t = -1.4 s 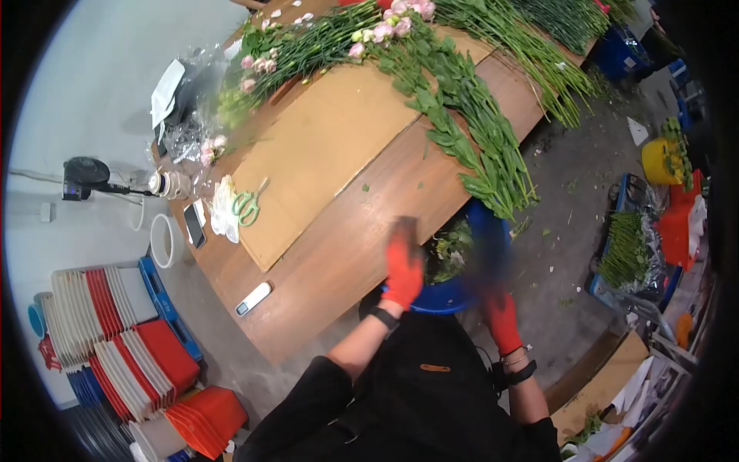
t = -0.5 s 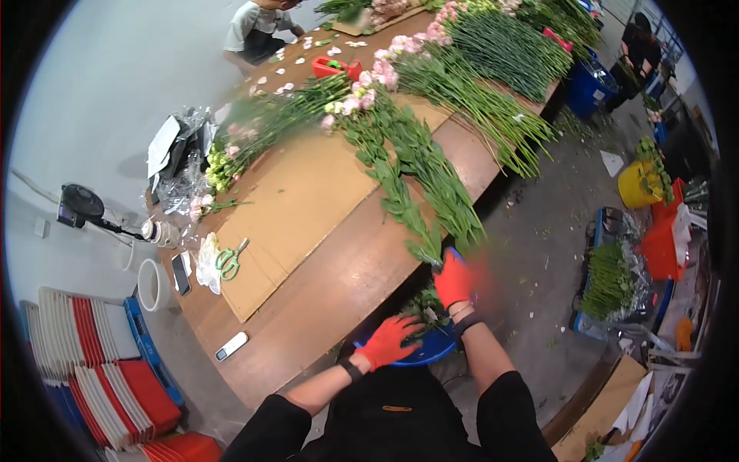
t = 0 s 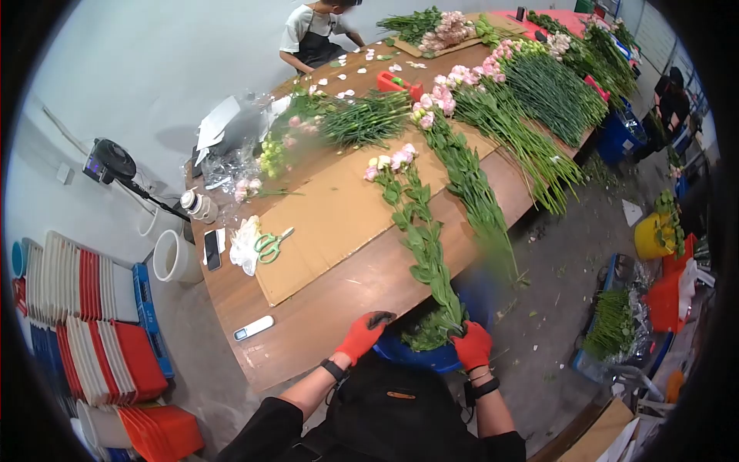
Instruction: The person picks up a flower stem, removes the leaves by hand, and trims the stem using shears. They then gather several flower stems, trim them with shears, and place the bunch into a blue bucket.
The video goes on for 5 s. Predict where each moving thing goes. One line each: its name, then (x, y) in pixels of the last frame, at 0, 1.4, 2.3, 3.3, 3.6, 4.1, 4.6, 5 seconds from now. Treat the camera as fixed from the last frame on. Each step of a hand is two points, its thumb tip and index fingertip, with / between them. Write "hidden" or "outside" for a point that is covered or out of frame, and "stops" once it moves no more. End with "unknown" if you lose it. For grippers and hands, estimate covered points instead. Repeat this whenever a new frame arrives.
flower stem with pink, yellow and cream blooms: (413, 237) (337, 267) (321, 261) (334, 352) (340, 361) (350, 373) (316, 388) (316, 387)
flower stem with two pink blooms and green buds: (428, 231) (334, 281) stops
left hand: (386, 322)/(390, 315) (314, 271)/(307, 245) (283, 259)/(290, 241) (323, 362)/(324, 330) (311, 356)/(326, 334) (318, 367)/(332, 346) (308, 385)/(317, 358) (310, 375)/(316, 354)
right hand: (452, 337)/(464, 328) (335, 319)/(341, 296) (353, 348)/(368, 315) (321, 387)/(328, 357) (330, 406)/(338, 379) (404, 408)/(397, 372) (360, 433)/(338, 405) (341, 417)/(330, 392)

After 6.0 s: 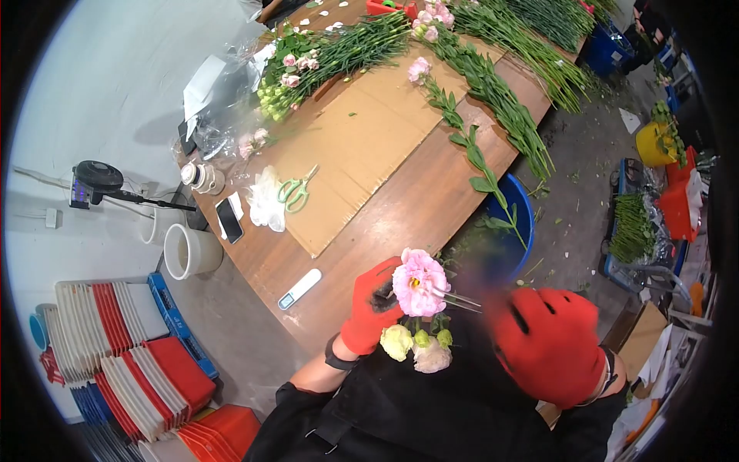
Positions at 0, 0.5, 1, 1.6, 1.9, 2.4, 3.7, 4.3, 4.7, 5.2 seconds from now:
metal tweezers: (464, 303) (459, 307) (456, 311) (450, 305) (445, 309) (443, 323) (445, 284) (489, 309) (471, 307) (465, 303)
left hand: (418, 288)/(415, 281) (412, 292)/(414, 273) (416, 287)/(417, 279) (411, 300)/(412, 268) (416, 304)/(414, 272) (405, 285)/(410, 277) (421, 293)/(421, 264) (428, 297)/(425, 275) stops
right hand: (509, 325)/(494, 299) (504, 332)/(494, 307) (497, 341)/(489, 313) (493, 336)/(483, 307) (488, 338)/(475, 310) (488, 344)/(474, 321) (482, 312)/(473, 287) (527, 349)/(528, 307) (503, 333)/(499, 308) (496, 326)/(494, 303)

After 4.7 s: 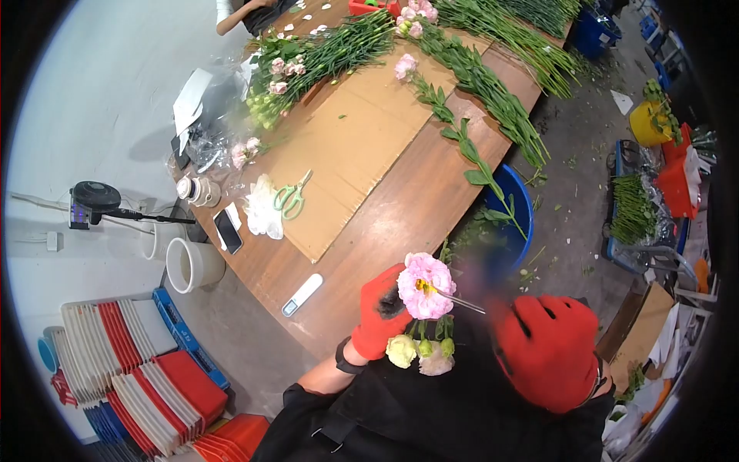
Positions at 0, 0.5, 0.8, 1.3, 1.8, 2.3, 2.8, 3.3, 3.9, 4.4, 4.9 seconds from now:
metal tweezers: (468, 305) (462, 301) (460, 297) (465, 306) (471, 316) (470, 304) (463, 306) (453, 303) (467, 312) (466, 303) (476, 293)
left hand: (430, 301)/(423, 278) (429, 300)/(423, 280) (425, 299)/(423, 275) (432, 302)/(430, 277) (432, 300)/(424, 289) (416, 284)/(419, 286) (413, 284)/(414, 294) (424, 289)/(420, 290) (427, 299)/(425, 277) (428, 306)/(428, 274) (422, 293)/(421, 279)
right hand: (503, 329)/(497, 304) (495, 323)/(491, 299) (499, 320)/(486, 298) (520, 313)/(515, 287) (515, 338)/(504, 318) (508, 324)/(499, 302) (501, 325)/(492, 304) (495, 324)/(486, 306) (509, 344)/(498, 308) (504, 327)/(492, 304) (518, 319)/(513, 296)

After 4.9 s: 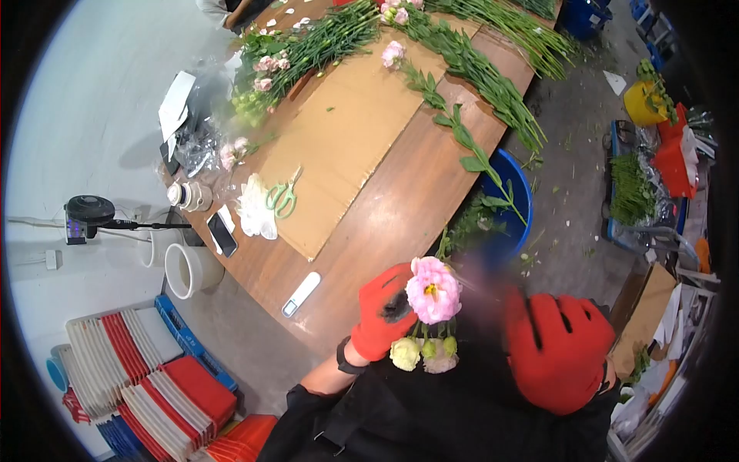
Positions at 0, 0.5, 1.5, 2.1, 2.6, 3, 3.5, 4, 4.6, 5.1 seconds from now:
flower stem with pink, yellow and cream blooms: (433, 320) (457, 326) (433, 338) (418, 350) (453, 371) (377, 340) (315, 250) (323, 192) (283, 202) (283, 202)
flower stem with two pink blooms and green buds: (460, 131) (460, 131) (460, 131) (460, 131) (460, 131) (460, 131) (460, 131) (460, 131) (428, 105) (345, 184)
metal tweezers: (479, 295) (491, 322) (460, 323) (452, 312) hidden hidden hidden hidden hidden hidden
left hand: (422, 290)/(421, 276) (428, 307)/(431, 276) (419, 309)/(419, 284) (411, 293)/(408, 292) (420, 290)/(420, 264) (395, 240)/(400, 225) (289, 199)/(298, 180) (278, 203)/(284, 190) (371, 212)/(380, 201) (301, 116)/(316, 103)
right hand: (524, 321)/(519, 297) (538, 348)/(533, 320) (502, 340)/(494, 320) (489, 338)/(480, 312) (542, 306)/(542, 276) (455, 273)/(449, 235) (443, 266)/(439, 253) (492, 203)/(496, 188) (487, 202)/(486, 195) (512, 257)/(510, 243)

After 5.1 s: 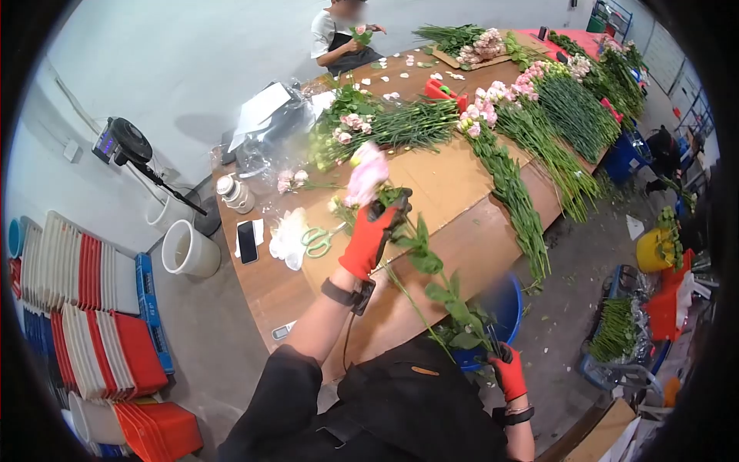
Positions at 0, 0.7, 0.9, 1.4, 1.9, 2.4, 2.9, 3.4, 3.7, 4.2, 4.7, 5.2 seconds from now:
flower stem with two pink blooms and green buds: (430, 266) (494, 306) (483, 305) (419, 252) (511, 336) (511, 369) (497, 360) (491, 365) (456, 351) (468, 345) (482, 367) (457, 354)
metal tweezers: hidden hidden hidden hidden hidden hidden hidden hidden (516, 315) (466, 337) (488, 333) (509, 328)
left hand: (396, 200)/(405, 193) (468, 268)/(480, 255) (443, 252)/(448, 236) (399, 205)/(406, 188) (475, 318)/(465, 257) (453, 353)/(462, 304) (456, 349)/(469, 319) (441, 367)/(452, 326) (427, 351)/(427, 318) (430, 348)/(416, 311) (430, 360)/(436, 341) (425, 355)/(430, 329)
right hand: (491, 357)/(493, 345) (453, 316)/(465, 280) (457, 323)/(469, 299) (470, 341)/(484, 317) (463, 325)/(465, 304) (461, 350)/(467, 324) (494, 351)/(503, 311) (486, 353)/(484, 324) (501, 361)/(520, 325) (452, 363)/(469, 338) (469, 382)/(473, 371) (518, 383)/(529, 347)

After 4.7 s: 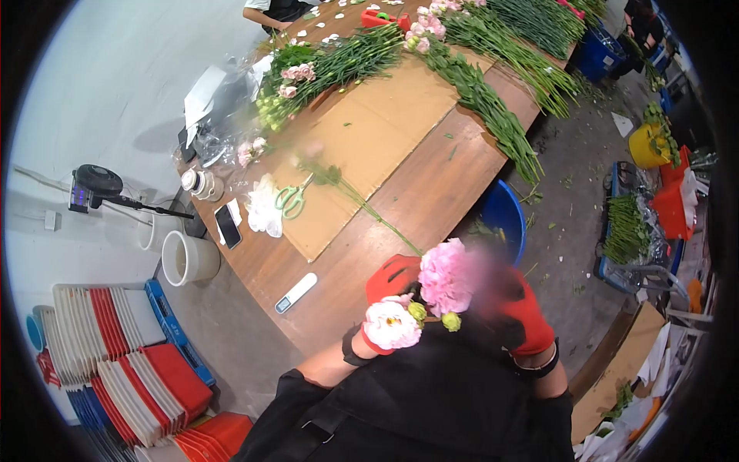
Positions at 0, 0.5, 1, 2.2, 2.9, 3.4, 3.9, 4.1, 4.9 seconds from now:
flower stem with two pink blooms and green buds: (425, 300) (401, 283) (418, 298) (398, 282) (393, 285) (399, 293) (390, 287) stops
metal tweezers: (476, 248) (501, 238) (476, 295) (457, 283) (451, 280) (438, 303) (452, 286) (443, 301) (451, 296)
left hand: (417, 294)/(417, 270) (411, 289)/(408, 258) (416, 302)/(416, 276) (406, 291)/(402, 259) (404, 293)/(394, 261) (410, 297)/(403, 267) (400, 298)/(385, 262) (402, 294)/(391, 261) (395, 287)/(387, 259)
right hand: (471, 313)/(471, 298) (529, 304)/(531, 257) (512, 320)/(497, 288) (500, 307)/(486, 286) (498, 313)/(480, 290) (480, 327)/(466, 311) (501, 321)/(488, 298) (491, 326)/(477, 306) (496, 318)/(486, 300)

